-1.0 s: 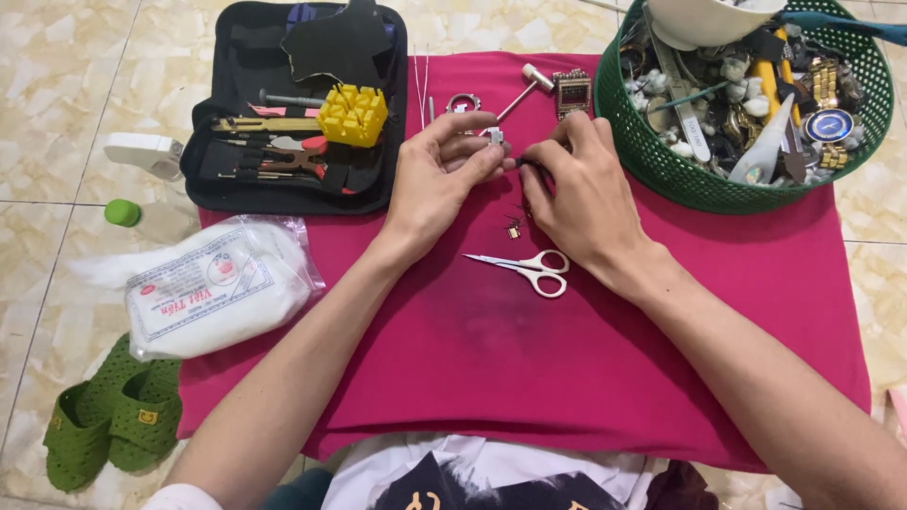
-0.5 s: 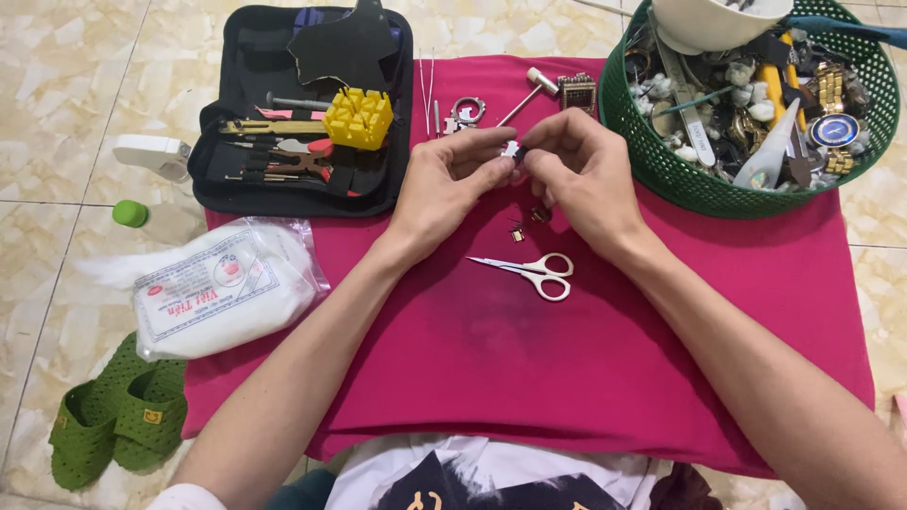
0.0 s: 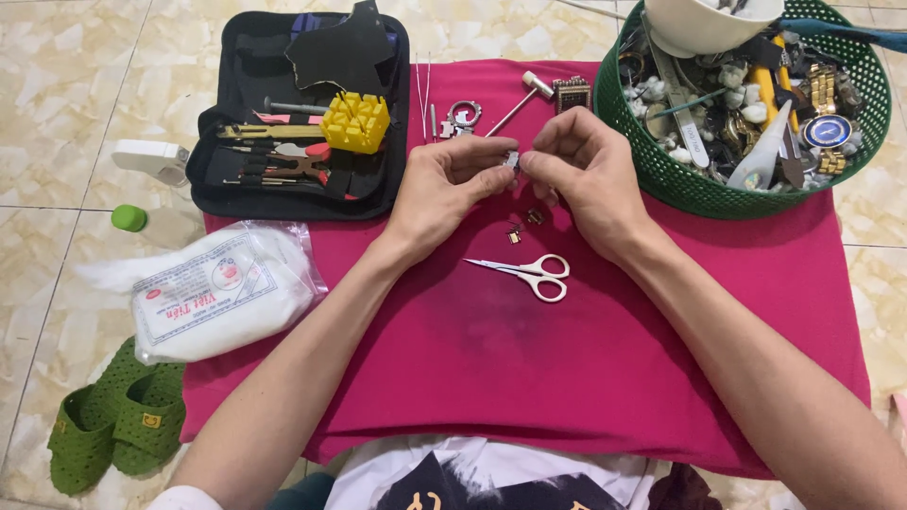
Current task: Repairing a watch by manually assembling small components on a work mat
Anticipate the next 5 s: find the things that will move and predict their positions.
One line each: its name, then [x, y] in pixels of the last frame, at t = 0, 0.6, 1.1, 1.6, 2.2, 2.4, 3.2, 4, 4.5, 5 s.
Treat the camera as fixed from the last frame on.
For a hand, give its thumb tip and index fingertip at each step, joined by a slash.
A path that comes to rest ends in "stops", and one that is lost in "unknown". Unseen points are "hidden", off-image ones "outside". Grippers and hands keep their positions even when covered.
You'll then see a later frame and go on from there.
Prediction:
right hand: [525, 158]/[536, 145] [517, 167]/[535, 153] [528, 155]/[543, 144] [523, 164]/[537, 153] [517, 171]/[528, 156] [515, 171]/[528, 157] [516, 170]/[527, 156] [521, 165]/[534, 151] [523, 149]/[521, 158] [530, 148]/[530, 163]

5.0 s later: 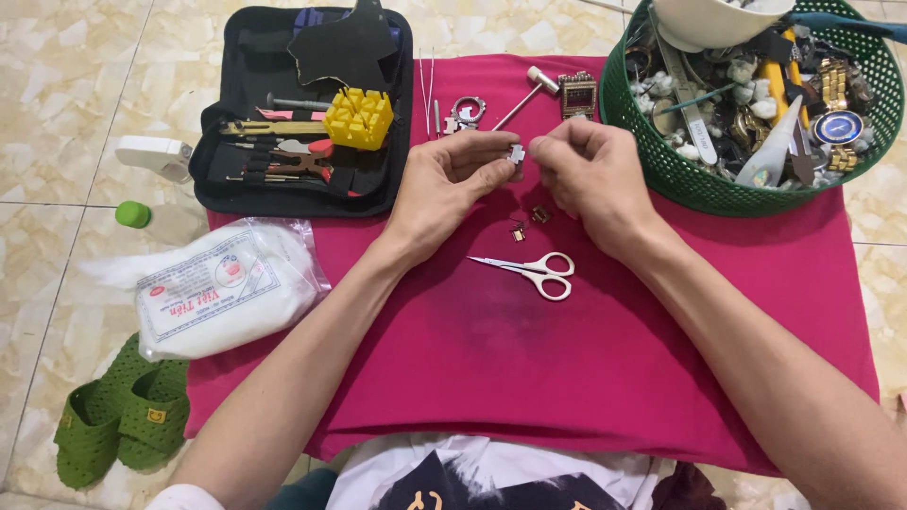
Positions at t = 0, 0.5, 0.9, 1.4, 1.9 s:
right hand: [535, 144]/[535, 159] [527, 151]/[530, 164] [523, 151]/[527, 167] [523, 149]/[528, 165] [521, 159]/[524, 172]

